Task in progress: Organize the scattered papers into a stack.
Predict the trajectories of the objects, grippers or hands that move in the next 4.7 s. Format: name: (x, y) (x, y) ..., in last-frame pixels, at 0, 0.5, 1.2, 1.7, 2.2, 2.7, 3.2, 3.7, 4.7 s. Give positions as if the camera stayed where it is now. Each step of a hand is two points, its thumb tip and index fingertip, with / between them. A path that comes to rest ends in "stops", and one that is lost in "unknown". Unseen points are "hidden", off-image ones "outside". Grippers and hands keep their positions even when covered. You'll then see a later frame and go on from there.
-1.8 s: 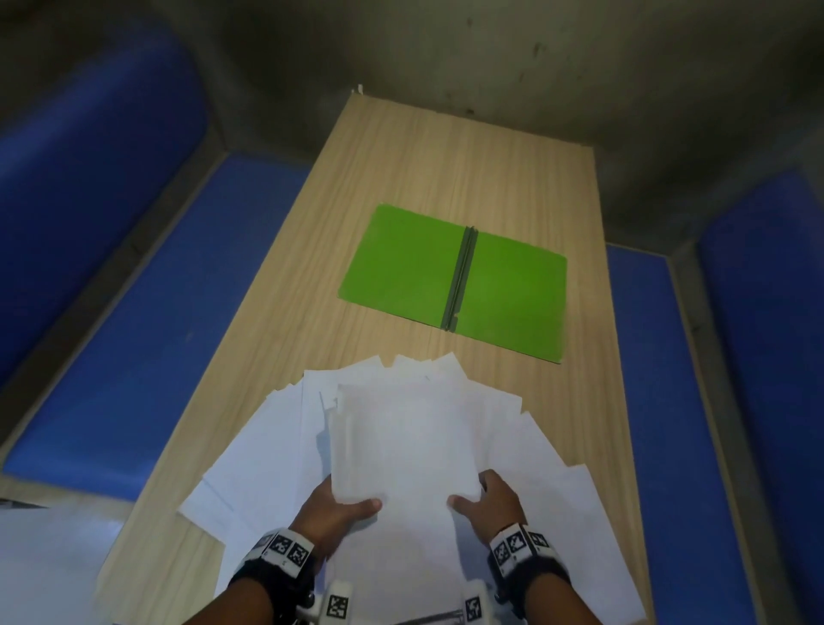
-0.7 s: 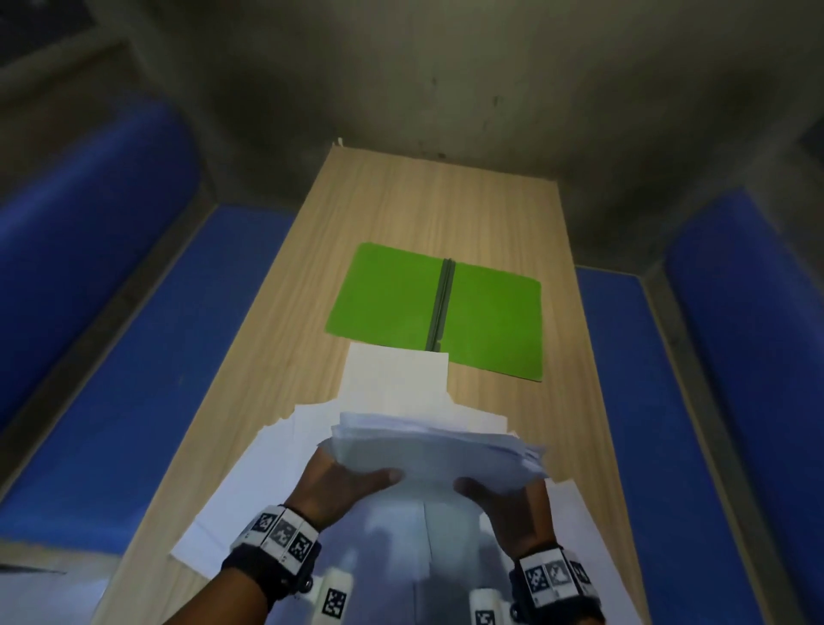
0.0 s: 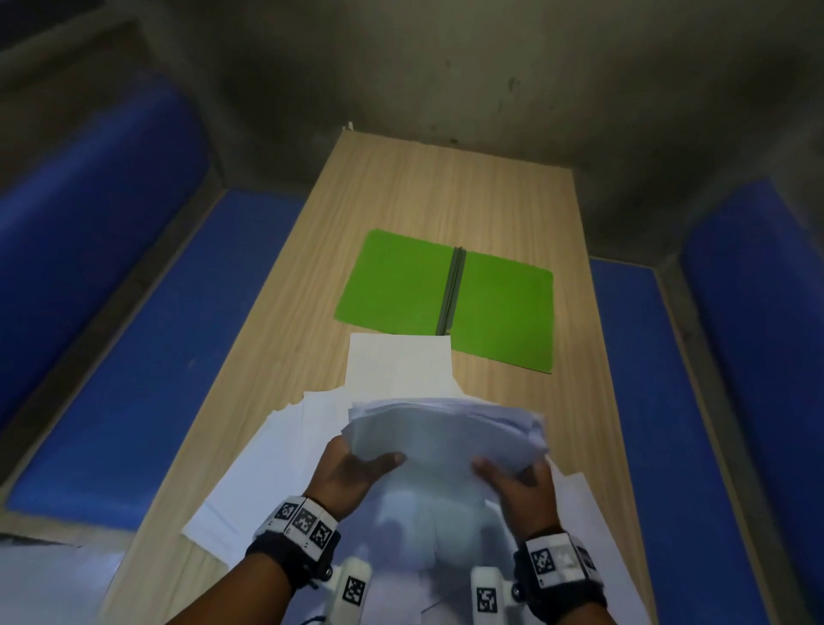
stack of white papers: (440, 441) (433, 455) (434, 446) (287, 474) (201, 514) (211, 524) (202, 522) (196, 550) (217, 558)
loose white paper sheets: hidden hidden hidden (405, 401) (408, 393) (360, 481) (421, 473) (449, 511) (411, 533)
left hand: (404, 455)/(391, 432) (403, 476)/(395, 448) (403, 468)/(394, 446) (260, 476)/(246, 483) (184, 532)/(168, 542) (197, 539)/(181, 558) (183, 548)/(168, 563) (174, 576)/(154, 592) (197, 579)/(170, 585)
right hand: (470, 462)/(493, 433) (521, 424)/(515, 421) (456, 464)/(477, 455) (437, 412)/(459, 405) (437, 403)/(450, 408) (393, 483)/(426, 471) (468, 507)/(481, 494) (503, 508)/(505, 510) (451, 539)/(463, 507)

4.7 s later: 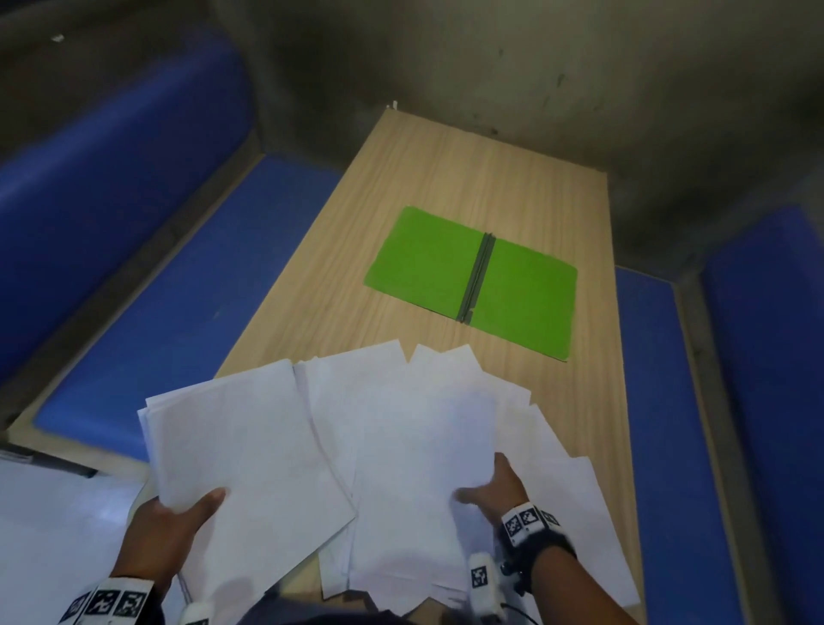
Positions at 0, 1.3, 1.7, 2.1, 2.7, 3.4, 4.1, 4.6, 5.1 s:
stack of white papers: (245, 477) (276, 465) (293, 455) (290, 457) (261, 439) (237, 452) (190, 441) (179, 437) (235, 434)
loose white paper sheets: (422, 483) (525, 548) (609, 533) (455, 436) (535, 396) (367, 449) (396, 499) (414, 465) (481, 524)
left hand: (226, 491)/(202, 494) (255, 471)/(231, 482) (276, 458)/(256, 470) (268, 464)/(253, 471) (240, 454)/(227, 457) (236, 458)/(216, 466) (183, 454)/(163, 464) (168, 440)/(153, 473) (223, 446)/(205, 451)
right hand: (459, 494)/(473, 467) (583, 520)/(560, 498) (633, 476)/(622, 470) (477, 450)/(496, 450) (556, 430)/(560, 429) (402, 441)/(420, 432) (418, 448)/(407, 431) (475, 436)/(480, 430) (524, 482)/(508, 460)

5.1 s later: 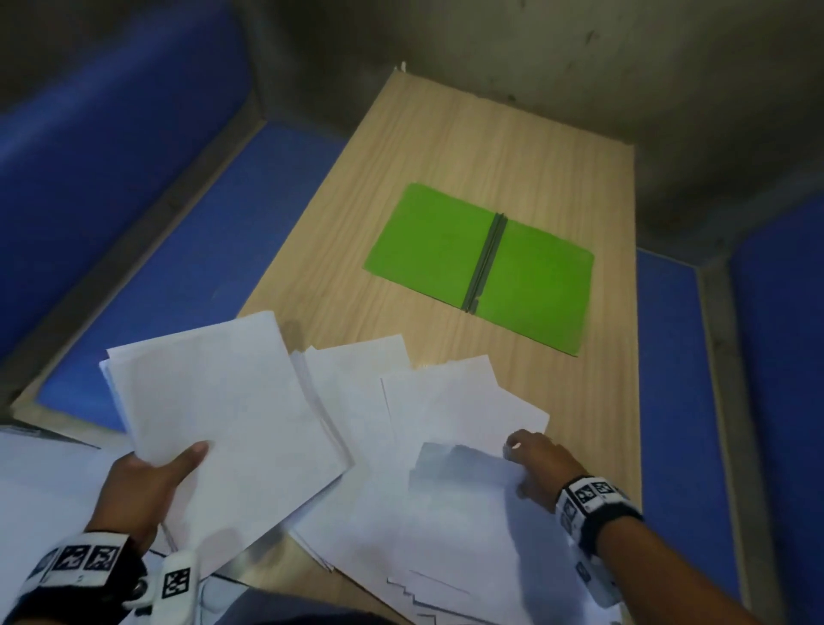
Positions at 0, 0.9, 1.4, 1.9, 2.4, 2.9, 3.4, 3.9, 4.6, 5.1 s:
stack of white papers: (221, 432) (331, 390) (464, 435) (471, 410) (480, 419) (476, 425) (475, 421) (438, 422) (254, 433) (253, 440)
loose white paper sheets: (476, 528) (491, 438) hidden hidden hidden hidden hidden hidden hidden hidden
loose white paper sheets: (386, 419) (386, 419) (386, 419) (386, 419) (386, 419) (386, 419) (386, 419) (386, 419) (446, 456) (435, 466)
left hand: (208, 445)/(191, 448) (335, 413)/(331, 399) (418, 420)/(412, 394) (443, 406)/(428, 367) (440, 381)/(417, 340) (433, 388)/(412, 359) (445, 429)/(435, 402) (395, 433)/(375, 446) (232, 452)/(216, 467) (229, 463)/(215, 474)
right hand: (524, 486)/(508, 462) (546, 437)/(548, 404) (510, 451)/(531, 427) (497, 418)/(518, 397) (579, 406)/(568, 403) (561, 413)/(545, 403) (497, 433)/(515, 415) (493, 400)/(504, 405) (492, 481)/(531, 472) (490, 448)/(509, 435)

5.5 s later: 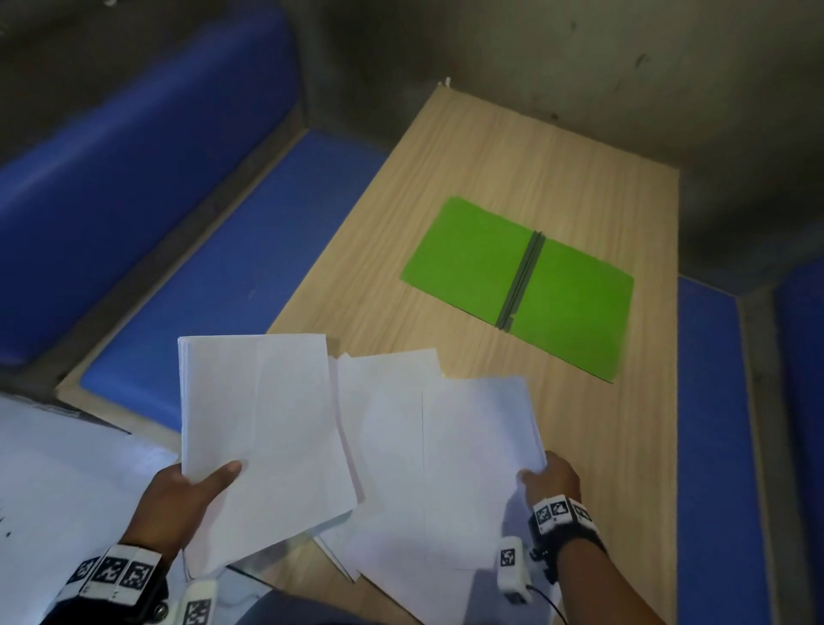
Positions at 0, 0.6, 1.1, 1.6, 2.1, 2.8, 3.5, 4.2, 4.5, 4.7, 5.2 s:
stack of white papers: (261, 442) (260, 439) (197, 429) (194, 453) (186, 451) (150, 426) (474, 482) (502, 441) (507, 471) (513, 478) (507, 474)
loose white paper sheets: (451, 483) (458, 517) (404, 505) (361, 457) (348, 457) (381, 457) hidden hidden hidden hidden hidden
left hand: (240, 462)/(228, 472) (239, 460)/(226, 472) (182, 457)/(169, 470) (176, 475)/(167, 490) (169, 474)/(161, 486) (142, 457)/(130, 464) (388, 428)/(425, 465) (468, 441)/(456, 417) (466, 442)/(445, 390) (472, 407)/(460, 405) (457, 430)/(437, 393)
right hand: (526, 473)/(532, 471) (517, 521)/(524, 508) (473, 519)/(477, 504) (402, 446)/(437, 416) (416, 418)/(415, 422) (440, 444)/(444, 424) (500, 513)/(540, 475) (520, 463)/(548, 447) (564, 481)/(598, 452) (602, 470)/(602, 452) (604, 463)/(589, 456)

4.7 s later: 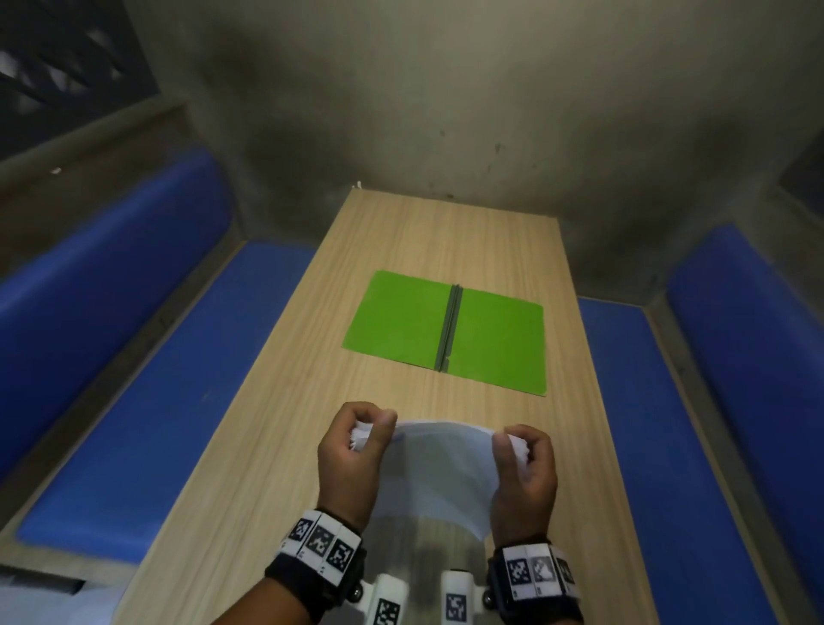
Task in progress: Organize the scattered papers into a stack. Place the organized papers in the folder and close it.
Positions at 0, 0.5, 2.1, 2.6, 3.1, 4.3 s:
green folder: (449, 329) (449, 329) hidden hidden (391, 541) (444, 530)
stack of white papers: (438, 470) (436, 472) hidden hidden (461, 520) hidden
left hand: (390, 417)/(386, 422) (387, 444)/(370, 421) unknown

